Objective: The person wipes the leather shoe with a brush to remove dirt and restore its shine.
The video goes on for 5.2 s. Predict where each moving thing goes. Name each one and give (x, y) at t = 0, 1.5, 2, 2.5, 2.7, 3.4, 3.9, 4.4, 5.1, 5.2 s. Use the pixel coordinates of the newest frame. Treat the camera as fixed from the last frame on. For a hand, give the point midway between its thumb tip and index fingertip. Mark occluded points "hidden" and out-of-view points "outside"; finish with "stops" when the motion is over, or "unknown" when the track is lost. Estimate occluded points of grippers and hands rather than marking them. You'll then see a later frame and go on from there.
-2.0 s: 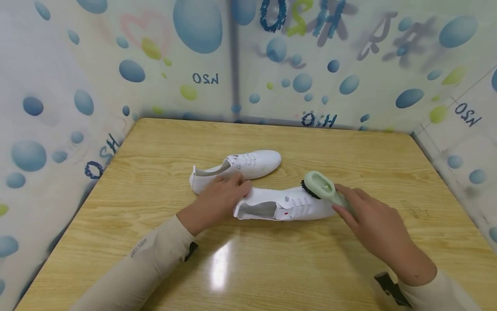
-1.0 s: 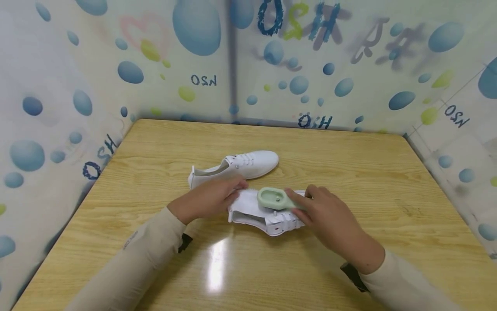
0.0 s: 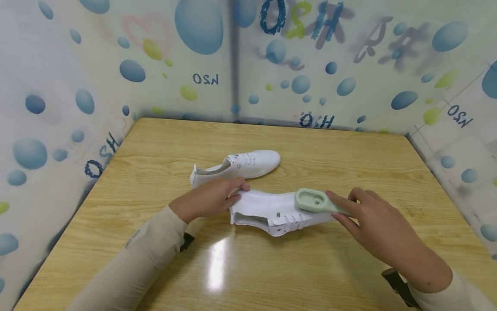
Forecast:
white leather shoe: (281, 213) (282, 213) (283, 212) (281, 214) (280, 217) (281, 218) (284, 210) (287, 206) (299, 186) (304, 185)
pale green shoe brush: (324, 203) (322, 203) (338, 203) (314, 201) (303, 203) (300, 204) (334, 200) (346, 190) (334, 209) (332, 213)
left hand: (240, 196) (240, 197) (240, 196) (240, 197) (240, 196) (240, 197) (240, 196) (242, 201) (255, 196) (261, 196)
right hand: (324, 206) (325, 206) (342, 206) (316, 205) (304, 206) (302, 206) (338, 203) (350, 196) (336, 210) (334, 213)

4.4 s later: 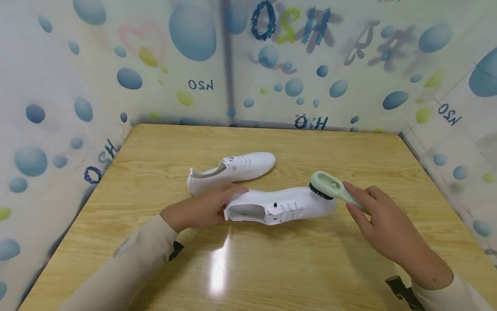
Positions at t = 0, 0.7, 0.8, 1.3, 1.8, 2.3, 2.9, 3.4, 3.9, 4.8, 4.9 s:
white leather shoe: (280, 206) (291, 187) (297, 185) (314, 170) (325, 157) stops
white leather shoe: (232, 171) (232, 171) (232, 171) (232, 171) (232, 171) (232, 171) (232, 171) (232, 171) (235, 184) (271, 200) (272, 200)
pale green shoe brush: (337, 189) (326, 208) (324, 211) (325, 216) (325, 217) (319, 215) (305, 207) (298, 201) (290, 200) (275, 215) (270, 210)
left hand: (237, 202) (251, 197) (256, 197) (280, 184) (291, 168) (279, 164) (195, 176) (200, 187) (201, 201) (228, 216) (231, 209)
right hand: (341, 194) (328, 209) (326, 211) (327, 216) (326, 216) (320, 214) (306, 208) (299, 202) (292, 202) (278, 215) (276, 212)

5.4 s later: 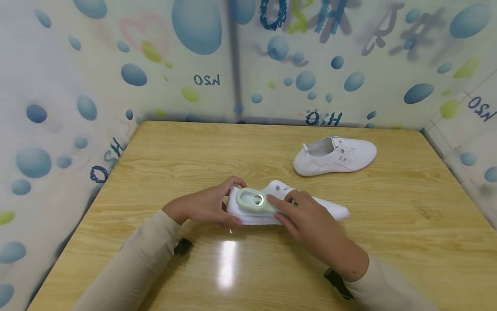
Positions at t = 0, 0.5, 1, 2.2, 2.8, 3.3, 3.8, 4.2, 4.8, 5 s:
pale green shoe brush: (263, 203) (272, 207) (255, 208) (261, 208) (284, 207) (271, 207) (286, 208) (268, 207) (279, 209) (268, 208)
right hand: (268, 207) (274, 211) (264, 214) (271, 215) (288, 209) (278, 210) (291, 210) (274, 211) (285, 212) (273, 213)

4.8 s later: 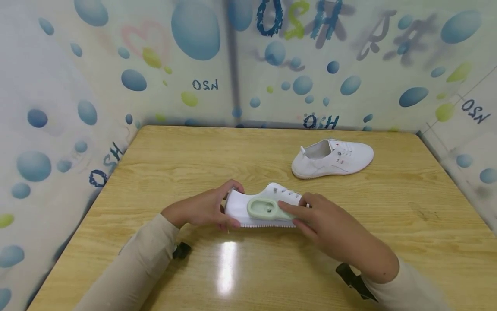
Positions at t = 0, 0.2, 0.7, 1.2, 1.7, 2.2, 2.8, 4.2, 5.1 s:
pale green shoe brush: (276, 211) (265, 209) (281, 207) (276, 210) (278, 208) (276, 210) (277, 208) (273, 211) (294, 212)
right hand: (282, 214) (271, 215) (287, 210) (281, 213) (283, 212) (282, 213) (281, 213) (277, 215) (300, 219)

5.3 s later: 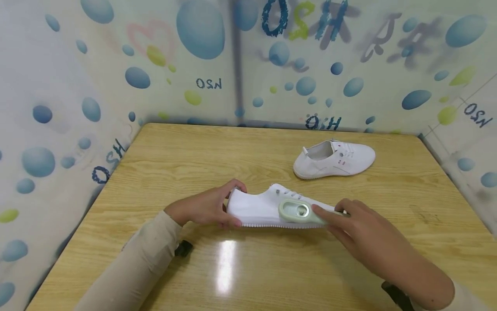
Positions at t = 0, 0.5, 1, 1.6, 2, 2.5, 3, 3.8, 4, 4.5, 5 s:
white leather shoe: (279, 207) (279, 209) (280, 207) (281, 210) (280, 211) (278, 209) (280, 216) stops
pale green shoe brush: (309, 213) (311, 217) (286, 212) (326, 217) (314, 221) (301, 220) (332, 214) (324, 220) (330, 220) (324, 228) (337, 224)
left hand: (239, 209) (240, 209) (239, 210) (239, 210) (239, 211) (238, 210) (239, 209) (236, 218) stops
right hand: (316, 220) (321, 223) (293, 219) (332, 225) (322, 228) (308, 226) (334, 221) (323, 226) (328, 226) (325, 234) (336, 233)

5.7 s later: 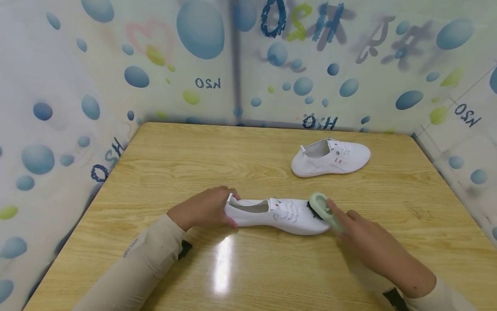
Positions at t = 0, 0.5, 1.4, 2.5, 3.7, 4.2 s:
pale green shoe brush: (328, 213) (325, 223) (324, 222) (327, 211) (332, 212) (322, 222)

